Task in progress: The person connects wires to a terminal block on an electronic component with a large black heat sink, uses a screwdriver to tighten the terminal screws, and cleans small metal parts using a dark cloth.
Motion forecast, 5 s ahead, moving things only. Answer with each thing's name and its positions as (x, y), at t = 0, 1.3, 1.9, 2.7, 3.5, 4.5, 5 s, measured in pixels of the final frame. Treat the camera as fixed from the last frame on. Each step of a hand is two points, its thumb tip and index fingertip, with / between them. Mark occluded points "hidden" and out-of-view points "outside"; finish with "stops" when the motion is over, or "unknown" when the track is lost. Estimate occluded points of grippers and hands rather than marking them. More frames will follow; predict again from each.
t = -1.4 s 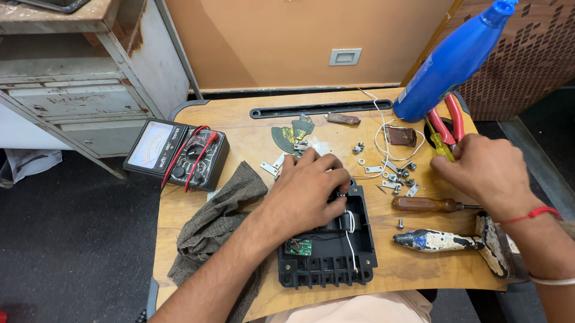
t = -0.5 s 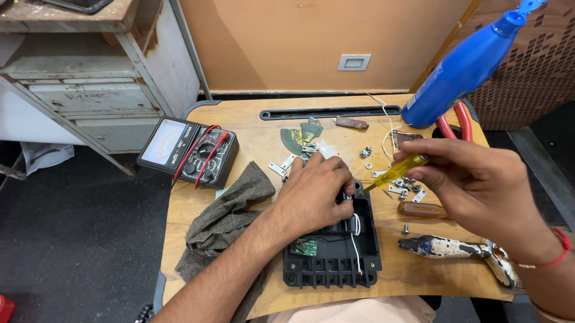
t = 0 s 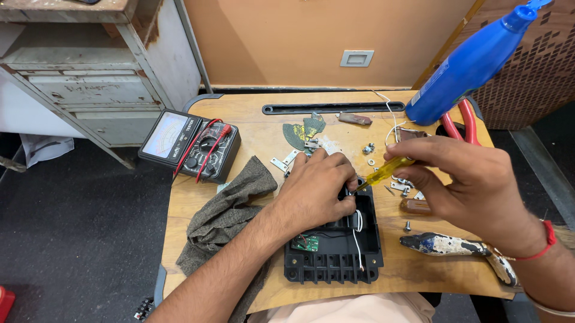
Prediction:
yellow tester screwdriver: (384, 171) (370, 182) (368, 183) (367, 178) (363, 178) (372, 175) (381, 165)
left hand: (346, 207)/(345, 192) (344, 204)/(350, 190) (351, 201)/(357, 182) (367, 198)/(357, 182) (363, 196)/(358, 180) (364, 188)/(369, 186) (377, 196)/(366, 175)
right hand: (402, 172)/(396, 147) (368, 176)/(408, 166) (361, 176)/(391, 163) (357, 168)/(403, 164) (365, 167)/(404, 159) (387, 199)/(366, 172) (363, 180)/(403, 164)

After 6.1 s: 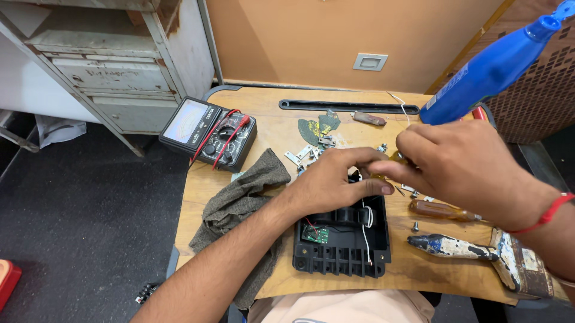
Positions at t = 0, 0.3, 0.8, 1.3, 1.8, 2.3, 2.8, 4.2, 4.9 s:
yellow tester screwdriver: (394, 160) (386, 165) (385, 156) (401, 160) (388, 157) (376, 158) (391, 161) (376, 161) (376, 168)
left hand: (384, 187)/(383, 170) (380, 176)/(387, 175) (377, 174)/(382, 168) (385, 185)/(373, 170) (364, 171)/(374, 163) (376, 179)/(375, 170) (380, 191)/(374, 173) (375, 180)/(375, 177) (371, 177)/(383, 166)
right hand: (385, 172)/(415, 157) (390, 172)/(398, 157) (390, 171)/(398, 147) (387, 170)/(425, 161) (384, 179)/(404, 157) (398, 193)/(377, 146) (364, 169)/(409, 167) (383, 172)/(390, 152) (378, 170)/(398, 153)

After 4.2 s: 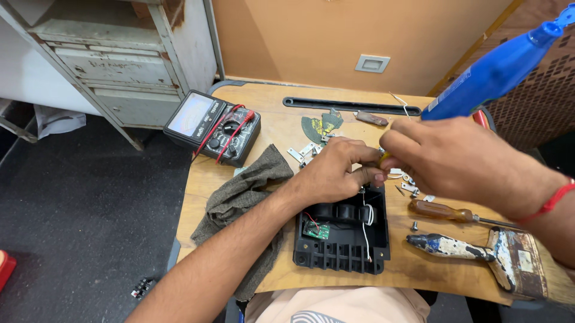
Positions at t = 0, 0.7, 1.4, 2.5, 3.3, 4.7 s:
yellow tester screwdriver: (384, 158) (386, 167) (537, 167) (515, 147) (507, 172) (528, 170)
black terminal block housing: (341, 224) (341, 221) (347, 221) (345, 220) (352, 217) (354, 219)
left hand: (381, 177)/(382, 174) (377, 175)/(389, 164) (366, 195)/(363, 168) (366, 199)/(362, 169) (346, 175)/(346, 164) (362, 261)/(364, 227)
right hand: (391, 169)/(397, 149) (385, 167)/(406, 151) (551, 153)/(552, 156) (518, 159)/(530, 158) (502, 196)/(516, 198) (382, 270)/(384, 258)

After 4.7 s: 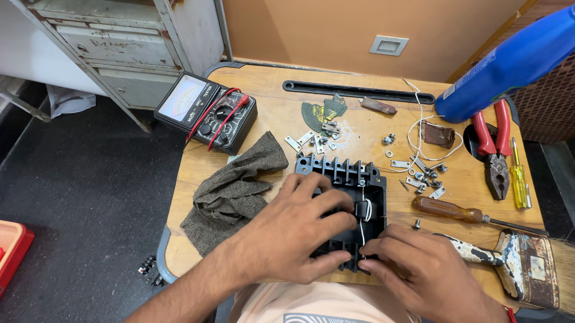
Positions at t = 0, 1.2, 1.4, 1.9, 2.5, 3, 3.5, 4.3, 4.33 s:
dark grey cloth: (229, 197) (229, 197) (229, 197) (229, 197) (229, 197) (229, 197) (237, 212) (234, 205) (237, 205)
small metal terminal strip: (420, 164) (420, 164) (420, 164) (420, 164) (420, 164) (420, 164) (401, 160) (363, 151) (346, 152)
left hand: (343, 261)/(348, 226) (369, 229)/(368, 186) (369, 233)/(365, 186) (365, 228)/(370, 178) (359, 208)/(355, 184) (306, 157)/(302, 143) (261, 184)/(249, 163) (242, 154)/(236, 153) (246, 154)/(240, 154)
right hand: (368, 271)/(371, 257) (369, 249)/(396, 229) (364, 246)/(394, 234) (380, 253)/(392, 235) (460, 207)/(470, 200) (425, 169)/(431, 165) (423, 161)/(432, 161) (376, 156)/(371, 164) (366, 157)/(361, 168)

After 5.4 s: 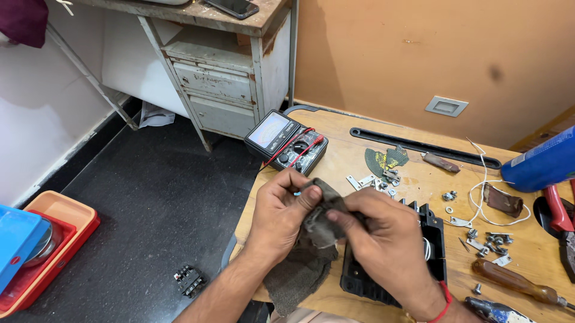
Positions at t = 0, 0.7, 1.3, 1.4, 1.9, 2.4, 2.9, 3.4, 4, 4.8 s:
dark grey cloth: (312, 238) (308, 241) (322, 236) (325, 236) (329, 237) (349, 222) (354, 235) (346, 245) (346, 243) (312, 243)
small metal terminal strip: hidden hidden hidden hidden hidden hidden hidden hidden (345, 203) (311, 186)
left hand: (320, 192)/(314, 193) (311, 183)/(327, 194) (350, 231)/(352, 208) (351, 232)/(349, 224) (337, 199)/(320, 221) (339, 205)/(339, 190) (351, 208)/(344, 206) (343, 210)/(349, 217) (349, 216)/(343, 213) (302, 171)/(296, 187)
right hand: (332, 220)/(337, 214) (335, 220)/(329, 208) (357, 200)/(360, 202) (357, 194)/(366, 205) (356, 212)/(351, 216) (359, 210)/(351, 190) (353, 213)/(355, 219) (353, 211)/(349, 224) (356, 206)/(348, 221) (348, 211)/(345, 188)

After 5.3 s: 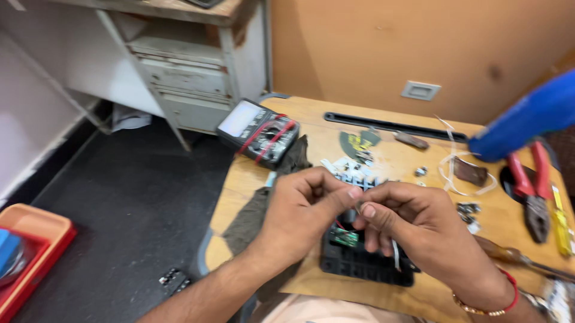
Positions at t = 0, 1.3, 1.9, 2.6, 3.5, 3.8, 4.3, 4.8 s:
black terminal block housing: (368, 235) (379, 227) (387, 241) (370, 246) stops
small metal terminal strip: (358, 203) (453, 240) (440, 247) (427, 242) (416, 240) (413, 238) (413, 233) (410, 232)
left hand: (353, 189)/(349, 197) (410, 302)/(364, 191) (334, 270)/(432, 219) (401, 239)/(390, 222) (392, 224)/(381, 218) (392, 224)/(381, 218) (403, 228)/(380, 222) (399, 229)/(386, 219)
right hand: (371, 212)/(361, 209) (465, 257)/(456, 249) (452, 257)/(450, 258) (440, 246)/(440, 255) (431, 244)/(423, 242) (435, 250)/(434, 233) (443, 249)/(461, 236) (413, 259)/(424, 220)

